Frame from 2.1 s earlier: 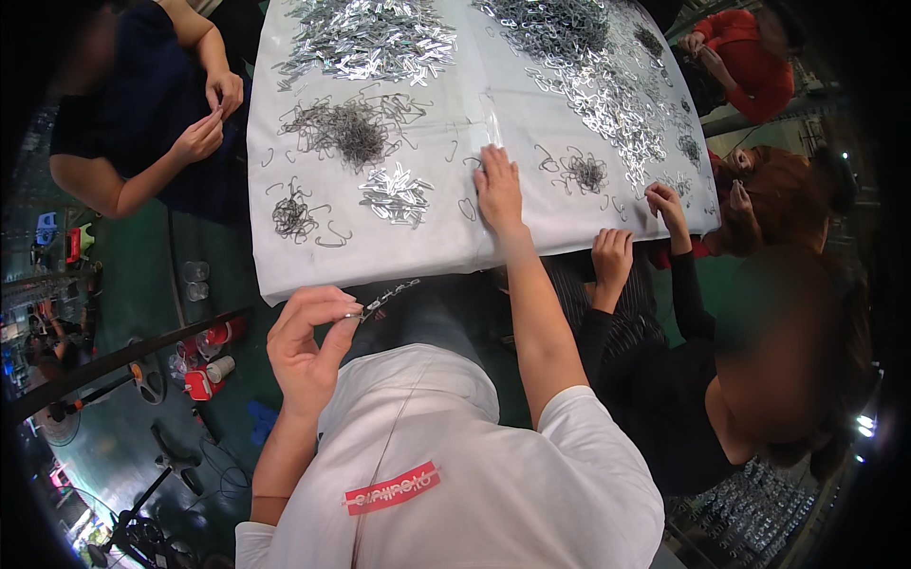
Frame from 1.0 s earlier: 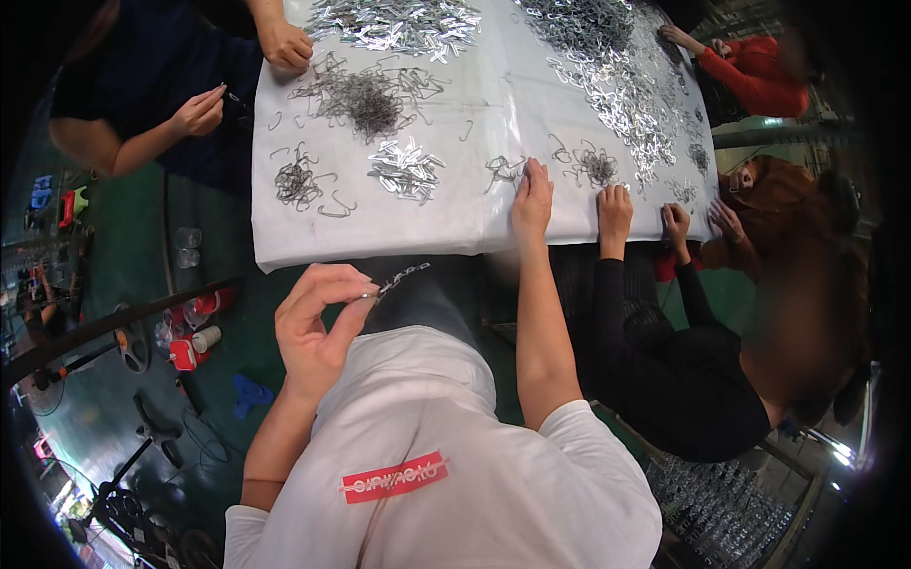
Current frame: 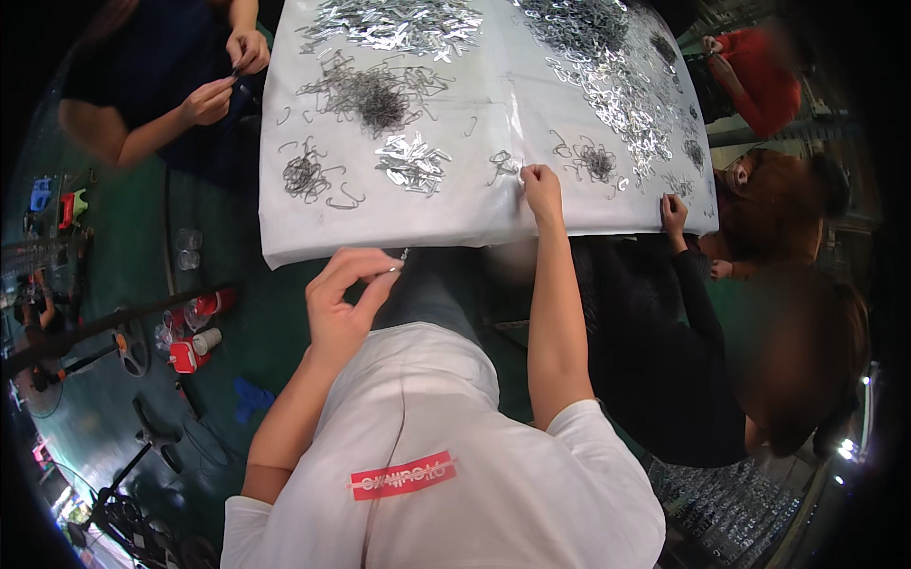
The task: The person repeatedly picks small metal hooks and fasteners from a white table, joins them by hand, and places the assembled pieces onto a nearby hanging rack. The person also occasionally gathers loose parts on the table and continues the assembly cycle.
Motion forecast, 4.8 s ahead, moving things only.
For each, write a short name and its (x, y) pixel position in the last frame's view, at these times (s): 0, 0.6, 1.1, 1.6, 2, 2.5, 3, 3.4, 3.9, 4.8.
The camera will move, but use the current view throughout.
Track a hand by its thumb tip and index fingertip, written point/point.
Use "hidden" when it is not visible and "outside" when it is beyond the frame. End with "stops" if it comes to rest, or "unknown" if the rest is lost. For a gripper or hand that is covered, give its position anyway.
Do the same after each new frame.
chain of linked metal hooks and plates: (403, 260) (420, 279) (435, 281) (458, 269) (444, 270) (431, 264) (429, 266) (418, 256) (416, 259) (411, 279)
small tangle of wire hooks: (503, 165) (503, 165) (503, 165) (503, 165) (503, 165) (503, 165) (503, 165) (503, 163) (500, 161) (323, 167)
bent wire hook: (520, 169) (424, 281) hidden hidden hidden hidden hidden hidden hidden hidden
flat silver fastener: hidden hidden hidden hidden (414, 185) (432, 237) hidden hidden hidden hidden
left hand: (389, 276)/(394, 262) (407, 282)/(412, 269) (412, 238)/(413, 220) (419, 177)/(414, 169) (416, 187)/(413, 184) (429, 247)/(430, 236) (420, 266)/(420, 254) (408, 276)/(411, 264) (408, 275)/(410, 262) (408, 286)/(406, 278)
right hand: (518, 168)/(519, 173) (432, 280)/(431, 276) (448, 288)/(455, 288) (458, 279)/(463, 277) (446, 276)/(450, 272) (433, 272)/(438, 267) (459, 257)/(472, 237) (501, 180)/(496, 150) (500, 163)/(506, 159) (328, 165)/(332, 161)

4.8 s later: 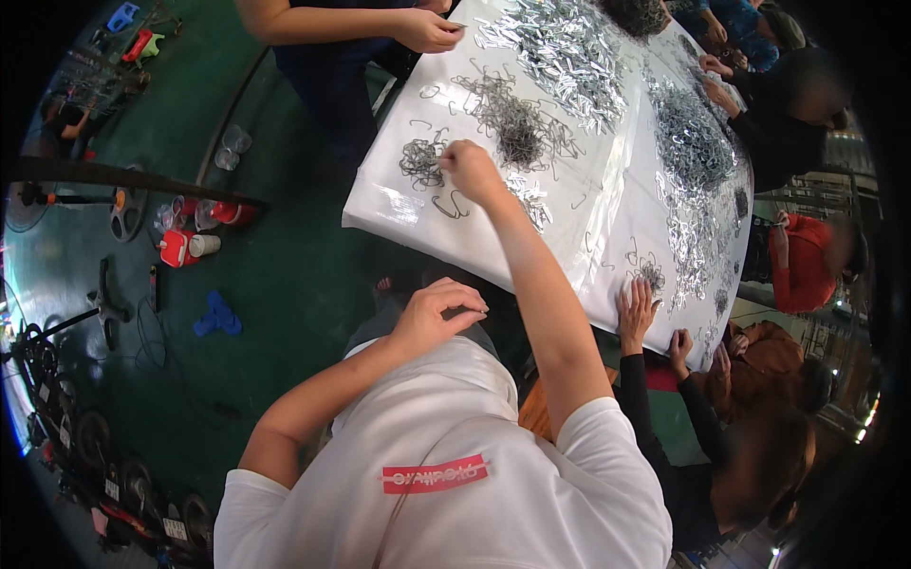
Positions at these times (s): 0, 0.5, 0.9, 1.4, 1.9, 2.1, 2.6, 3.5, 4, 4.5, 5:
chain of linked metal hooks and plates: (484, 312) (472, 310) (467, 305) (470, 304) (492, 295) (499, 296) (496, 318) (497, 315) (507, 315) (516, 310) (524, 307)
loose bunch of wire hooks: hidden hidden hidden (472, 167) (572, 180) (579, 200) stops
left hand: (478, 317)/(480, 309) (467, 318)/(471, 310) (459, 319)/(466, 311) (468, 331)/(472, 322) (484, 322)/(490, 312) (485, 321)/(492, 311) (486, 324)/(495, 317) (487, 312)/(498, 303) (495, 273)/(506, 260) (523, 234)/(520, 228) (534, 299)/(531, 293)
right hand: (443, 161)/(446, 159) (479, 161)/(480, 146) (578, 239)/(582, 242) (469, 161)/(472, 155) (581, 214)/(571, 193) (584, 238)/(576, 225) (545, 178)/(551, 180) (507, 317)/(506, 310) (516, 320)/(518, 320) (514, 316)/(516, 314) (519, 308)/(523, 307)

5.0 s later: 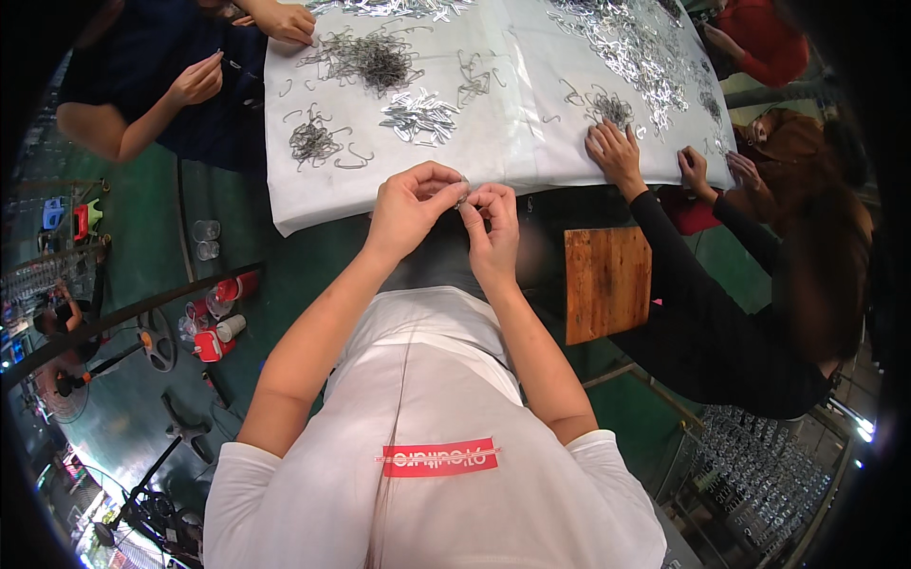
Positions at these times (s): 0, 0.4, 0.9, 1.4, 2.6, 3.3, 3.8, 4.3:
chain of linked metal hooks and plates: (463, 202) (457, 199) (445, 201) (451, 200) (454, 196) (445, 200) (442, 197) (451, 205)
bent wire hook: hidden hidden (495, 87) (466, 191) hidden hidden hidden hidden
flat silver fastener: hidden hidden hidden hidden hidden (441, 157) (443, 188) hidden
left hand: (462, 187)/(459, 185) (451, 208)/(449, 198) (441, 208)/(438, 199) (441, 208)/(440, 198) (432, 102)/(430, 98) (440, 155)/(439, 149) (437, 196)/(437, 188) (445, 214)/(446, 201)
right hand: (462, 207)/(466, 204) (485, 183)/(489, 175) (496, 88)/(506, 90) (470, 190)/(465, 190) (453, 208)/(456, 203) (445, 201)/(450, 199) (443, 208)/(449, 202) (482, 98)/(485, 95)

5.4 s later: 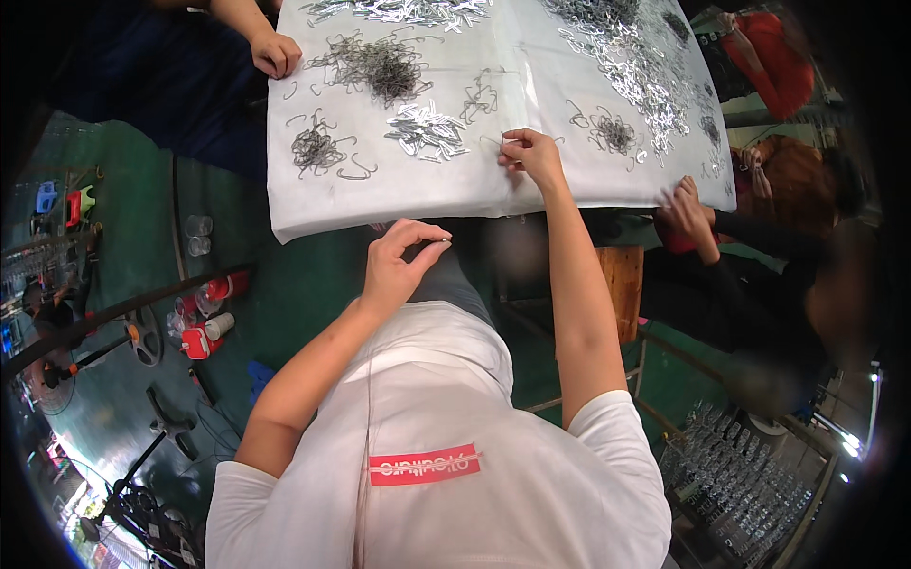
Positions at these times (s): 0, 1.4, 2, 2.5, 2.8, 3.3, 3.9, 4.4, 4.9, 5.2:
chain of linked metal hooks and plates: (448, 240) (446, 231) (456, 231) (455, 236) (455, 232) (455, 225) (443, 225) (457, 222) (462, 227) (465, 230)
bent wire hook: (497, 142) (455, 221) hidden hidden hidden hidden hidden hidden hidden hidden
flat silver fastener: hidden hidden hidden hidden (465, 188) (456, 218) hidden hidden hidden hidden
bent wire hook: hidden hidden hidden hidden hidden hidden hidden (503, 103) (470, 230) (470, 225)
left hand: (441, 246)/(443, 235) (435, 234)/(439, 222) (444, 218)/(445, 195) (453, 157)/(461, 147) (461, 190)/(462, 181) (447, 226)/(452, 215) (438, 232)/(442, 220) (453, 233)/(457, 221) stops
right hand: (505, 144)/(504, 144) (458, 222)/(456, 222) (468, 236)/(472, 234) (463, 245)/(468, 242) (462, 238)/(467, 234) (455, 239)/(460, 231) (485, 79)/(495, 83) (508, 95)/(503, 99) (477, 224)/(473, 220) (475, 224)/(473, 221)

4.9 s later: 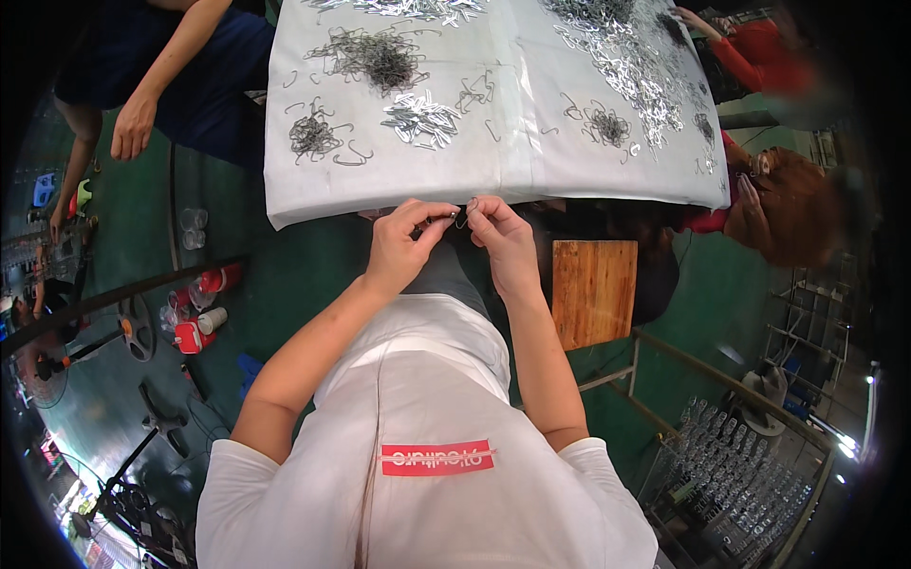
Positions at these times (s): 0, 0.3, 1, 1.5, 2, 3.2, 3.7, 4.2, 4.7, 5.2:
bent wire hook: hidden hidden hidden hidden hidden (483, 102) (468, 201) hidden hidden hidden
left hand: (445, 221)/(452, 208) (446, 224)/(453, 209) (424, 112)/(423, 107) (438, 122)/(436, 118) (451, 200)/(451, 195) (438, 217)/(436, 208) (445, 216)/(447, 206) (452, 217)/(454, 208) (418, 110)/(418, 104) (412, 115)/(416, 108)
right hand: (471, 211)/(467, 208) (469, 212)/(468, 209) (461, 232)/(464, 228) (451, 226)/(452, 221) (454, 220)/(458, 216) (481, 99)/(482, 102) (471, 205)/(465, 204) (472, 205)/(474, 200) (463, 214)/(465, 211) (451, 215)/(452, 211)

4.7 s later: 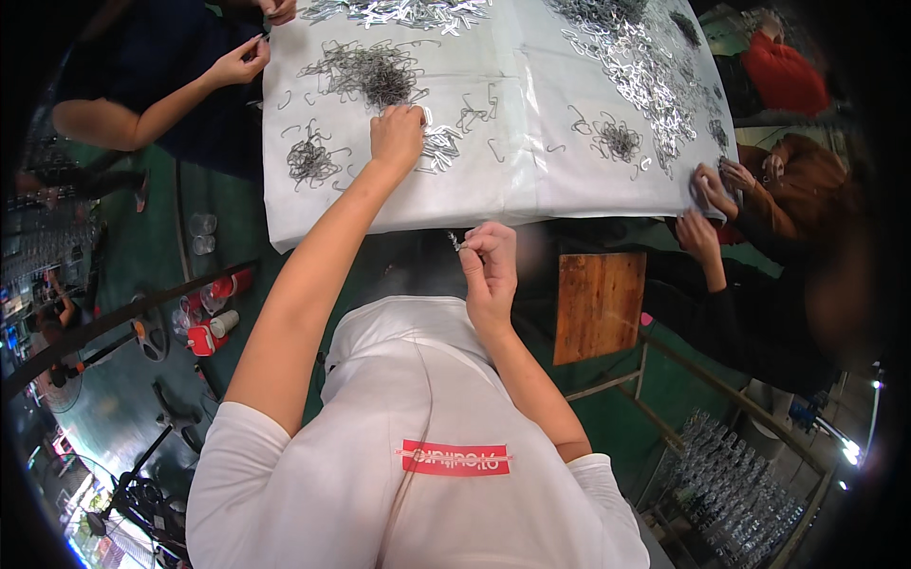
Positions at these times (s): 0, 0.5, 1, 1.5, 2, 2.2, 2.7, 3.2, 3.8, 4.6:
bent wire hook: hidden hidden hidden hidden hidden hidden (487, 143) (470, 235) hidden hidden
left hand: (419, 128)/(419, 120) (413, 135)/(416, 126) (446, 223)/(444, 212) (443, 244)/(444, 234) (442, 249)/(445, 239) (441, 254)/(444, 245) (441, 255)/(444, 243) (442, 252)/(447, 241) (424, 211)/(428, 197) (446, 198)/(448, 186)
right hand: (463, 249)/(464, 247) (450, 248)/(452, 244) (447, 244)/(450, 240) (481, 192)/(481, 188) (476, 123)/(486, 126) (487, 126)/(493, 130) (492, 144)/(486, 145) (476, 228)/(471, 229) (462, 248)/(468, 248) (455, 243)/(459, 239)

